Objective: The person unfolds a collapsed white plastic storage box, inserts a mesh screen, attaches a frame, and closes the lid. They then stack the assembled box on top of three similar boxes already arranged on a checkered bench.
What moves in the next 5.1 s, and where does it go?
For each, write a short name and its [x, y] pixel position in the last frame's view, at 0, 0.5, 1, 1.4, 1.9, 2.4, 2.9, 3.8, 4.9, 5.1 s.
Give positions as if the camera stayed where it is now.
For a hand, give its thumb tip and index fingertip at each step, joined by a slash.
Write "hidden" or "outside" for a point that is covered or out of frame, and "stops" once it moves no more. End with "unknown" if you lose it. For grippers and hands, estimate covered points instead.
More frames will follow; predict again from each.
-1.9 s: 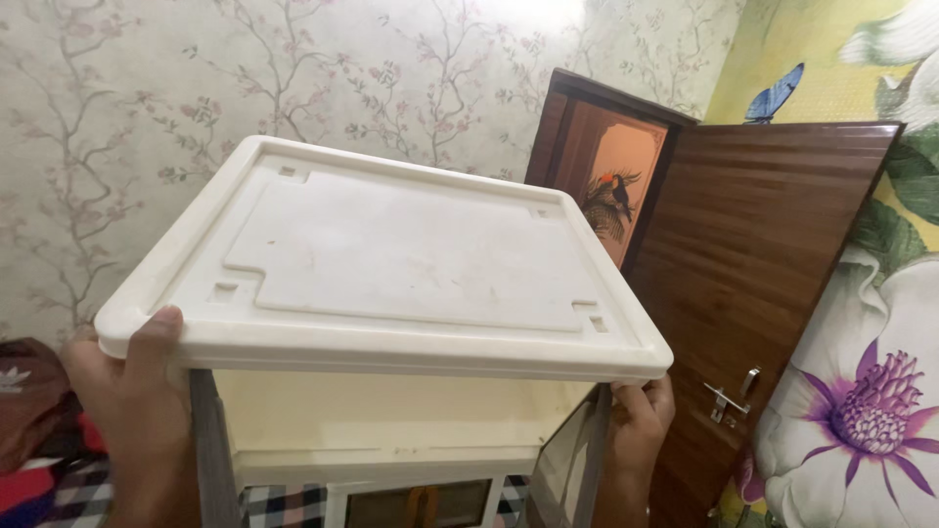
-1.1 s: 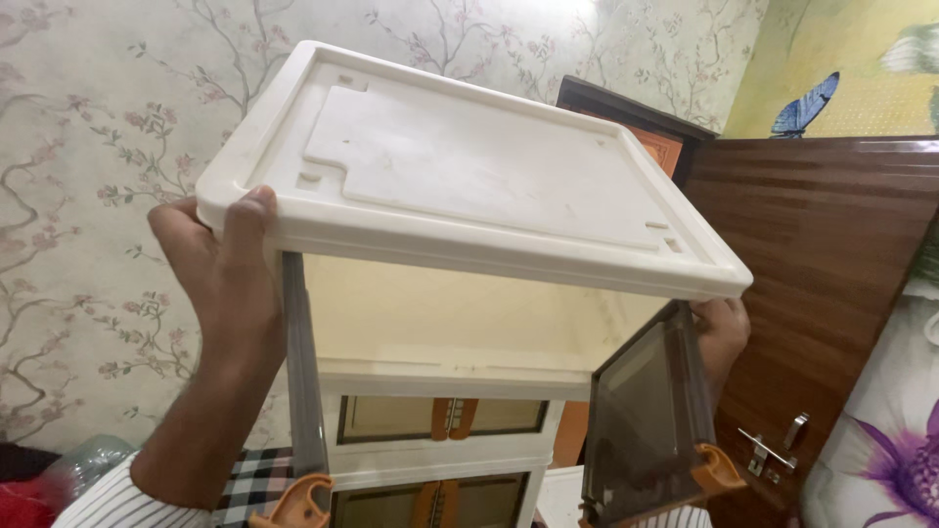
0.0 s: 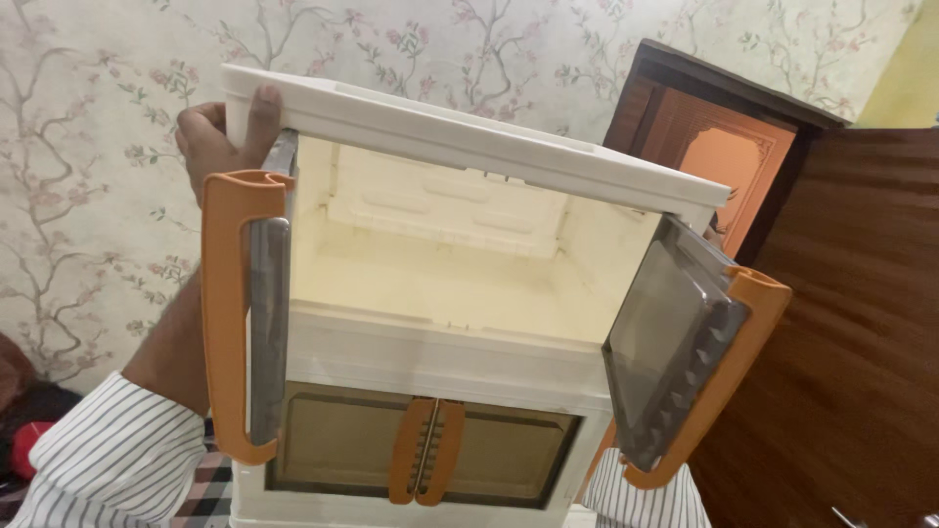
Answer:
white storage box with tinted doors and orange handles: [458, 235] [473, 227] [488, 239] [483, 241] [495, 245] [500, 249] [495, 254] [492, 321] stops
left hand: [268, 82]/[235, 111] [317, 170]/[254, 158] [361, 236]/[254, 192] [361, 250]/[250, 206] [452, 285]/[410, 218] [461, 308]/[438, 300] [456, 327]/[434, 312] [428, 403]/[425, 355] outside outside
right hand: [689, 197]/[675, 199] [621, 280]/[662, 282] [608, 294]/[685, 298] [602, 295]/[681, 300] [520, 304]/[577, 267] [515, 317]/[535, 323] [517, 326]/[531, 331] [506, 391]/[527, 352] outside outside

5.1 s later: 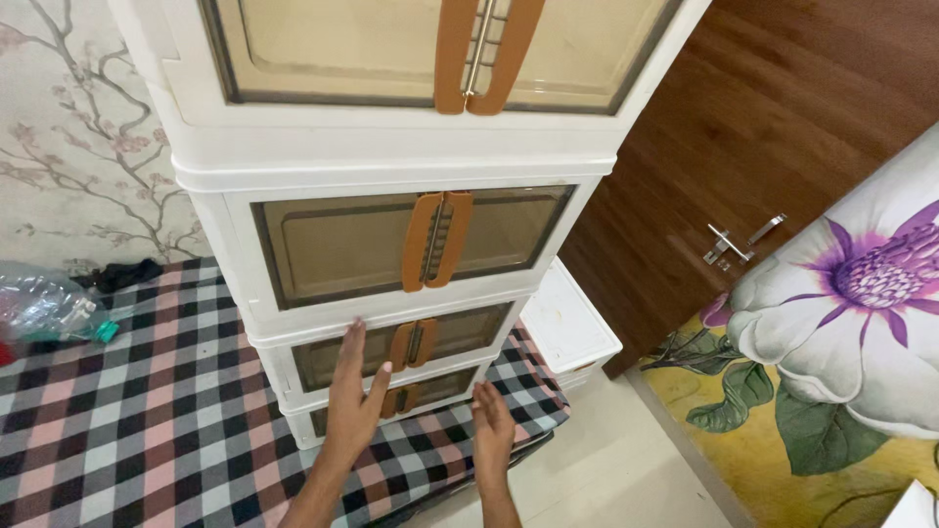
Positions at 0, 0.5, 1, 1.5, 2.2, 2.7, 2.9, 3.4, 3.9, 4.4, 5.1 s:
left hand: [386, 363]/[360, 323] [378, 416]/[360, 371] [329, 498]/[317, 455] outside outside outside outside outside unknown
right hand: [478, 407]/[486, 383] [500, 435]/[502, 414] [514, 478]/[502, 451] outside/[505, 506] outside outside outside outside unknown

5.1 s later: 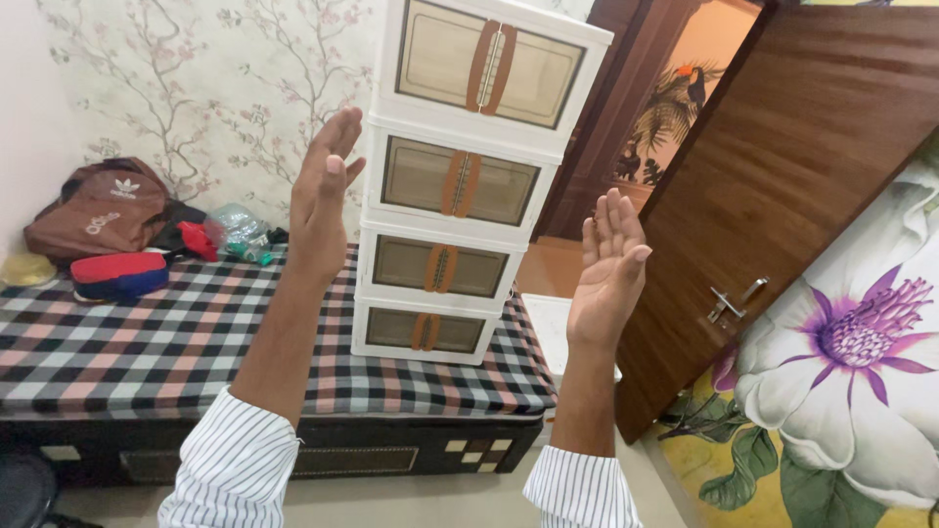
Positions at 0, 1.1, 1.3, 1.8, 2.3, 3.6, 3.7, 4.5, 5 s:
left hand: [330, 159]/[345, 112] [334, 336]/[342, 312] [325, 365]/[334, 343] [351, 395]/[357, 376] [425, 381]/[423, 365] [519, 322]/[520, 318] [525, 320]/[526, 318] [617, 324]/[614, 321] [625, 325]/[622, 323]
right hand: [648, 255]/[626, 199] [557, 365]/[542, 337] [550, 388]/[538, 363] [558, 429]/[543, 410] [615, 413]/[594, 400] [646, 375]/[635, 373] [650, 374]/[639, 372] [742, 373]/[725, 372] [752, 381]/[734, 382]

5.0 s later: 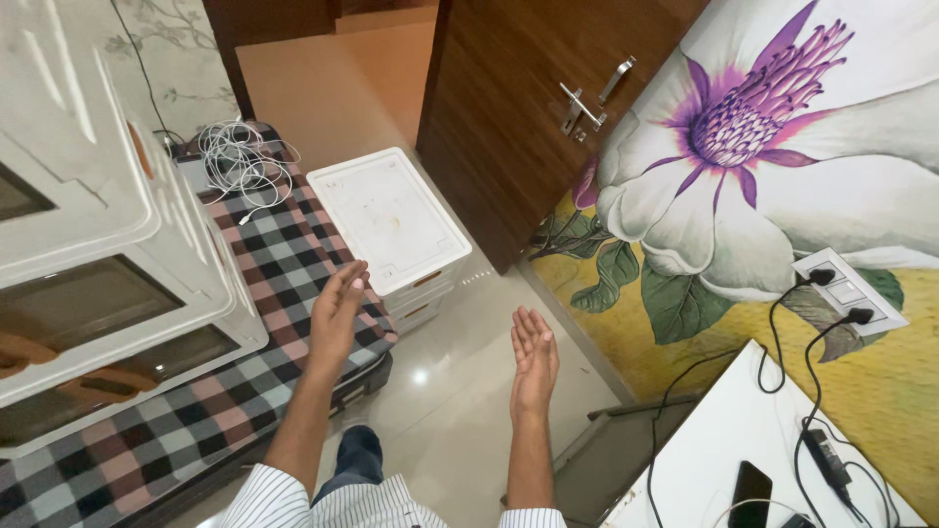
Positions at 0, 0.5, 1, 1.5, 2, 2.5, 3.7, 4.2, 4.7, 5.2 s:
white plastic storage box body: [423, 287] [423, 287] [423, 287] hidden hidden hidden hidden hidden hidden [355, 337]
white plastic lid with yellow stain: [387, 219] [387, 219] [387, 219] [387, 219] [378, 242] [384, 252] [394, 254] [405, 259] [423, 276] [434, 327]
left hand: [358, 280]/[362, 261] [330, 248]/[335, 234] [327, 255]/[338, 251] [350, 283]/[357, 283] [364, 301]/[365, 302] [361, 316]/[354, 314] [359, 312]/[359, 312] [366, 309]/[371, 308] [381, 318]/[388, 311] [390, 365]/[394, 338]
right hand: [551, 330]/[534, 311] [493, 289]/[484, 280] [455, 279]/[451, 280] [443, 296]/[442, 302] [434, 326]/[437, 331] [425, 319]/[433, 322] [427, 328]/[444, 319] [436, 337]/[456, 328] [457, 365]/[478, 355] [478, 412]/[491, 397]

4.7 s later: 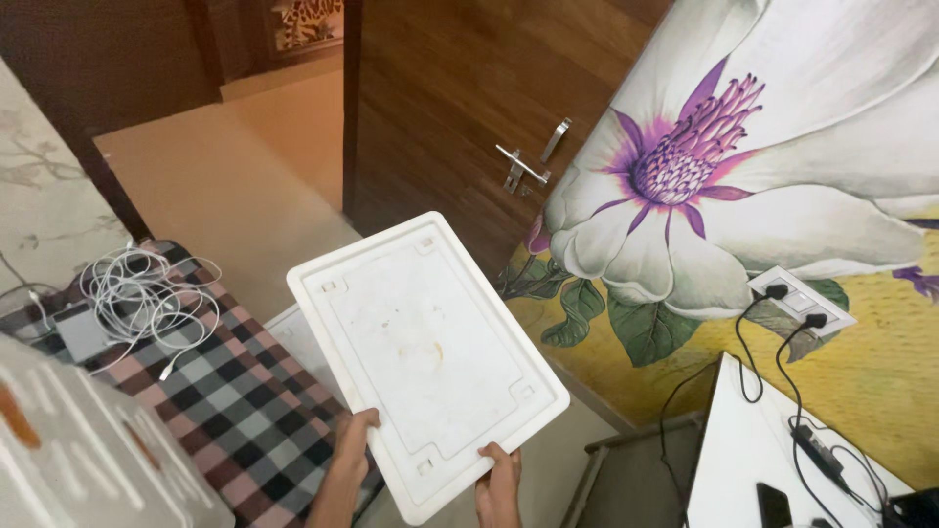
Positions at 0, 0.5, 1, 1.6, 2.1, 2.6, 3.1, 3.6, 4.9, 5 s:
white plastic storage box body: hidden [356, 459] outside outside outside outside outside hidden outside outside
white plastic lid with yellow stain: [421, 359] [444, 402] [439, 465] outside outside outside outside outside outside outside
left hand: [378, 419]/[381, 405] [409, 481]/[402, 441] outside/[379, 516] outside outside outside outside outside outside outside
right hand: [484, 450]/[500, 427] [526, 504]/[532, 476] outside outside outside outside outside outside outside outside

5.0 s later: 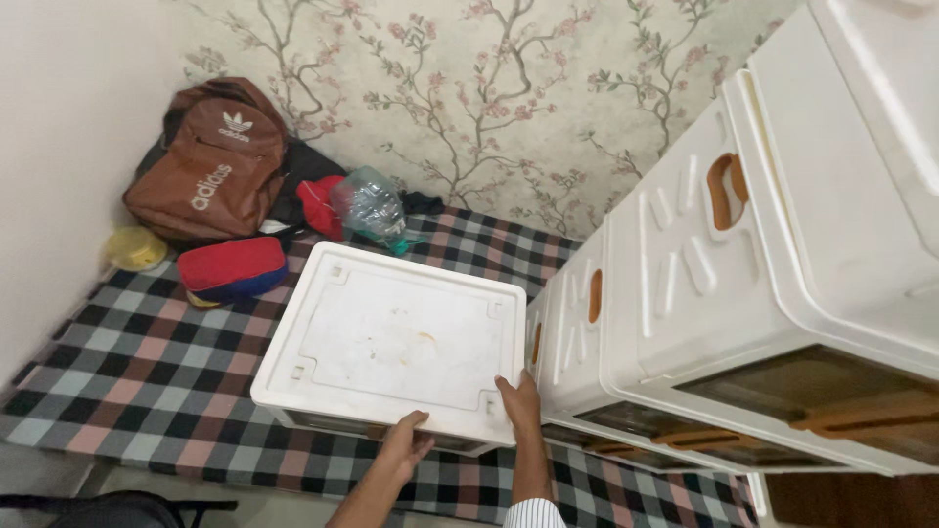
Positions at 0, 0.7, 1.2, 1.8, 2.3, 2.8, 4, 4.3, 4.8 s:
white plastic storage box body: [374, 431] [394, 435] [381, 433] [381, 436] [380, 435] [383, 433] [399, 409] stops
white plastic lid with yellow stain: [396, 342] [414, 347] [412, 346] [415, 346] [413, 342] [416, 344] [423, 332] [419, 328] [422, 314]
left hand: [426, 409]/[424, 414] [393, 401]/[396, 398] [308, 384]/[289, 347] [301, 378]/[295, 357] [303, 369]/[296, 347] [303, 374]/[303, 346] [316, 352]/[304, 338] [308, 348]/[300, 335] [283, 325]/[302, 311]
right hand: [499, 377]/[510, 369] [488, 431]/[522, 432] [429, 428]/[444, 418] [438, 431]/[440, 421] [455, 428]/[453, 420] [503, 429]/[504, 422] [537, 413]/[541, 401] [535, 406]/[536, 398] [547, 399]/[540, 380]

